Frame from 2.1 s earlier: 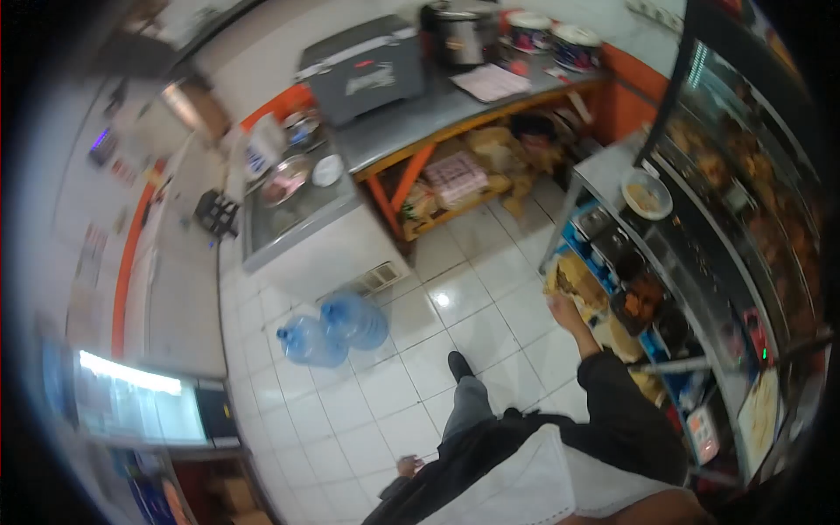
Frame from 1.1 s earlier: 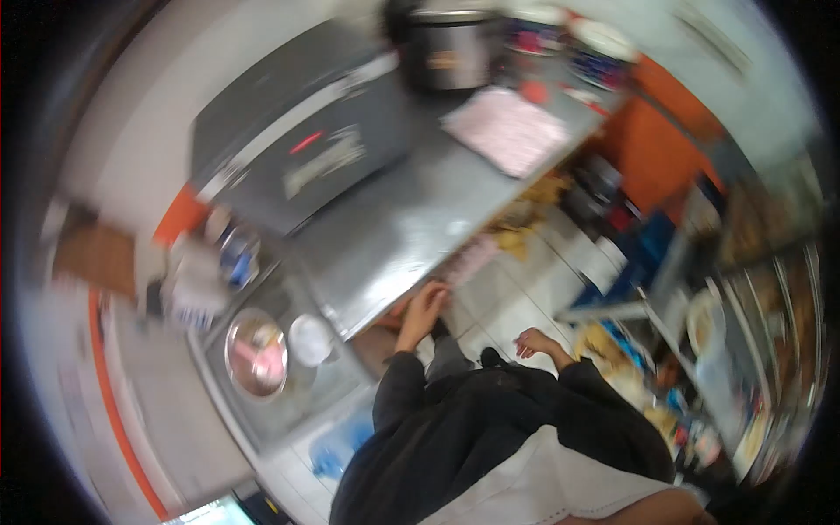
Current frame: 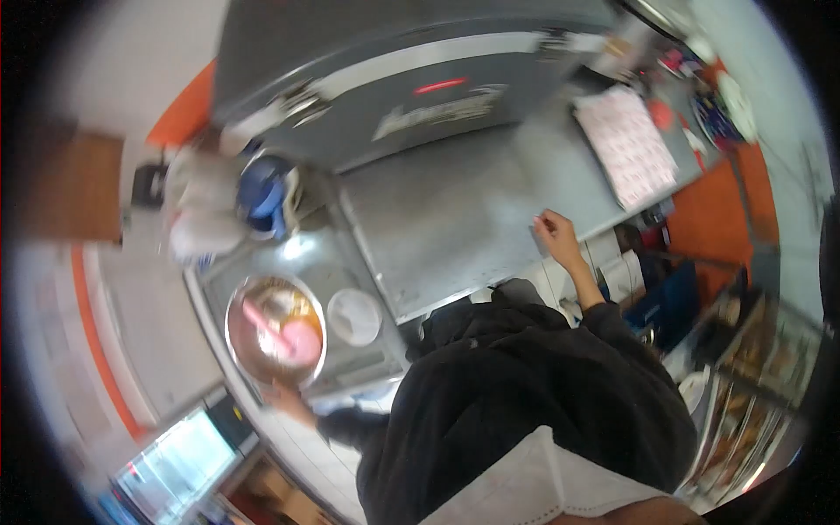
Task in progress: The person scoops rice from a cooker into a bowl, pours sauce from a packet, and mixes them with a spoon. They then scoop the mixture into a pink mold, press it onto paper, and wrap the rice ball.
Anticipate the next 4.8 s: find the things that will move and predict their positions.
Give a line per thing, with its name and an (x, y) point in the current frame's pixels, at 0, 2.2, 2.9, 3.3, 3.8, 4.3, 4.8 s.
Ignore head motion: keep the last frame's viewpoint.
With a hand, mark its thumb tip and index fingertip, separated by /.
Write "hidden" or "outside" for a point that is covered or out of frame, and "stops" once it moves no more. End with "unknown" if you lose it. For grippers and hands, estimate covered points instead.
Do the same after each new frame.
steel mixing bowl: (276, 333) (590, 162) stops
blue rice scoop: hidden (618, 34) (618, 34) (618, 34) (622, 34) (635, 41) (588, 3)

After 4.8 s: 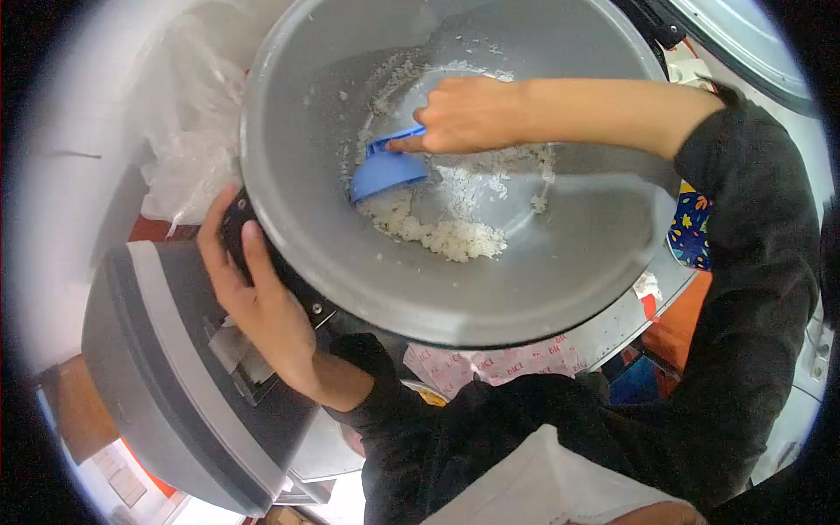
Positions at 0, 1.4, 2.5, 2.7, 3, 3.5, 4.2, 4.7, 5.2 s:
large rice cooker lid: (748, 46) (748, 46) (748, 46) (748, 46) (748, 46) (748, 46) (725, 13) outside (443, 107)
blue rice scoop: (387, 169) (537, 161) (578, 347) (478, 403) (388, 419) (479, 347) stops
portion of white rice: hidden (544, 192) (520, 364) (446, 405) (378, 436) stops
right hand: (435, 120)/(388, 124) (565, 118)/(534, 128) (572, 445)/(559, 404) (487, 460)/(472, 432) (421, 451)/(398, 442) (507, 389)/(508, 357) unknown

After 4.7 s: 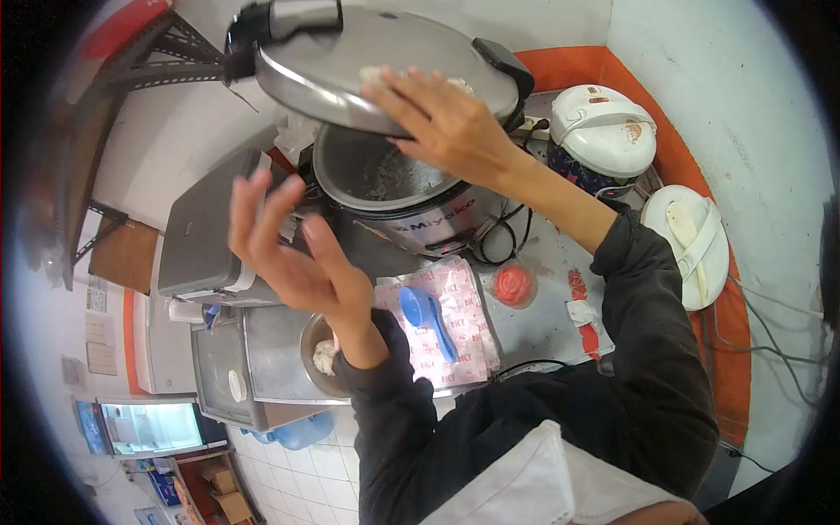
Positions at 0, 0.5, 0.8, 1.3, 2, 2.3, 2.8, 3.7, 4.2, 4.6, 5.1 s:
large rice cooker lid: (381, 68) (404, 123) stops
left hand: (300, 211)/(275, 182) (437, 296)/(441, 288) (547, 147)/(551, 144) (544, 122)/(536, 114) (545, 126)/(539, 117) (544, 118)/(539, 110) (545, 117)/(539, 109) (541, 310)/(533, 301) (370, 475)/(366, 466) (338, 501)/(340, 497) (277, 470)/(278, 469)
right hand: (402, 133)/(375, 79) (447, 71)/(437, 56) (539, 52)/(536, 52) (553, 109)/(551, 109) (555, 121)/(555, 118) (550, 118)/(550, 122) (550, 120)/(551, 117) (519, 71)/(503, 64) (351, 349)/(337, 341) (287, 433)/(272, 431) (253, 407)/(250, 407)

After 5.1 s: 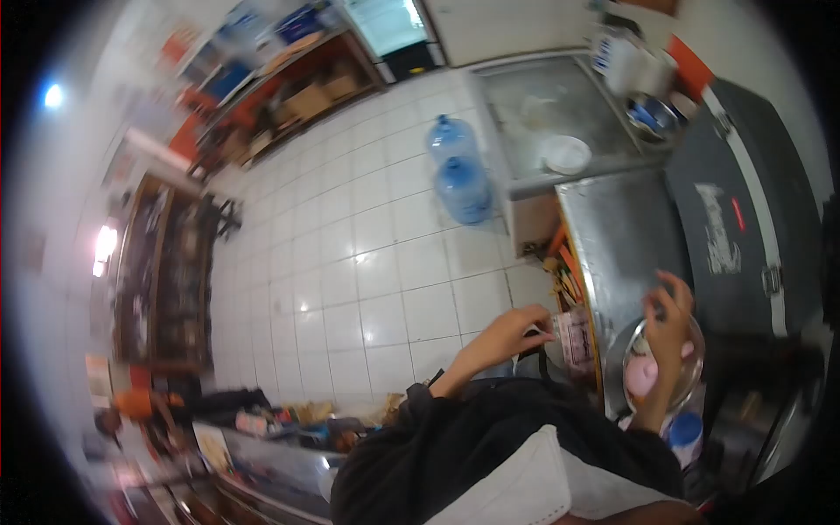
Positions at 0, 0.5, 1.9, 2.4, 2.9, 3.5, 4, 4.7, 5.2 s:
left hand: (553, 342)/(549, 333) (428, 216)/(429, 220) (272, 325)/(277, 328) (226, 333)/(229, 334) (208, 358)/(210, 360) (180, 362)/(183, 367) (147, 393)/(147, 393) (154, 429)/(155, 431) (153, 427)/(153, 428)
right hand: (651, 300)/(652, 295) (513, 223)/(526, 204) (271, 227)/(273, 225) (217, 257)/(217, 257) (190, 317)/(196, 311) (162, 351)/(163, 351) (145, 395)/(146, 397) (151, 404)/(151, 403) (144, 400)/(146, 401)

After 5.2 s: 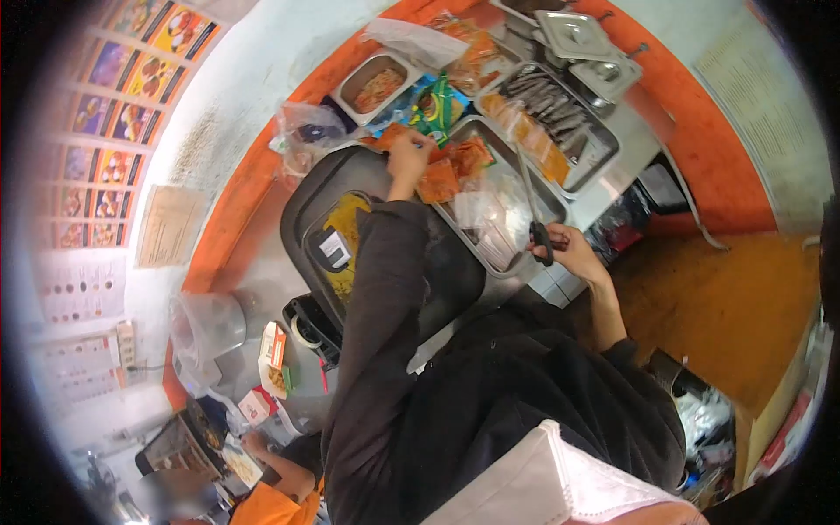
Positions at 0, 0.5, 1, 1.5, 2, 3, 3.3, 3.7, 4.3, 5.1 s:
orange sauce packet: (398, 138) (511, 255) (608, 255) (668, 217) (674, 213) (676, 220) (675, 218) (673, 219) (570, 271) outside
black-handled scissors: (535, 223) (584, 247) (662, 270) (664, 265) (665, 253) (674, 246) (671, 244) (676, 240) (576, 186) hidden
left hand: (433, 139)/(427, 140) (516, 241)/(516, 238) (609, 250)/(615, 237) (678, 212)/(674, 209) (682, 212)/(678, 208) (685, 218)/(680, 216) (685, 216)/(680, 215) (683, 217)/(677, 215) (571, 271)/(578, 261) outside
right hand: (536, 247)/(535, 235) (542, 273)/(570, 250) (626, 269)/(641, 265) (655, 277)/(660, 280) (659, 261)/(657, 270) (672, 243)/(666, 244) (667, 245)/(660, 248) (674, 239)/(664, 244) (588, 199)/(592, 180) (386, 456)/(376, 451)

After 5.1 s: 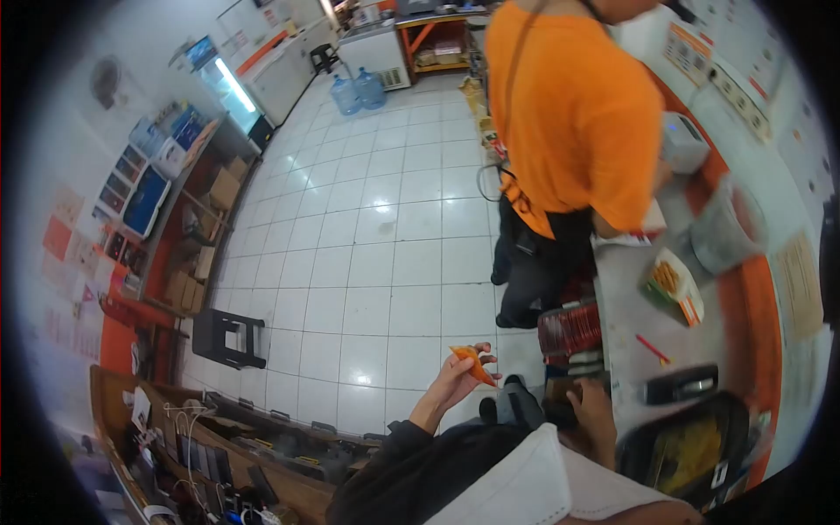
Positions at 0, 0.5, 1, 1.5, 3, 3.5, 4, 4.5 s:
orange sauce packet: (474, 365) (365, 170) (320, 146) (362, 62) (428, 9) (439, 10) stops
left hand: (471, 355)/(477, 354) (361, 167)/(370, 166) (323, 140)/(324, 143) (364, 62)/(365, 62) (428, 8)/(427, 10) (439, 10)/(437, 12) stops
right hand: (569, 394)/(578, 381) (462, 198)/(467, 193) (373, 114)/(375, 112) (432, 74)/(437, 73) (437, 6)/(436, 8) (443, 8)/(443, 10) stops

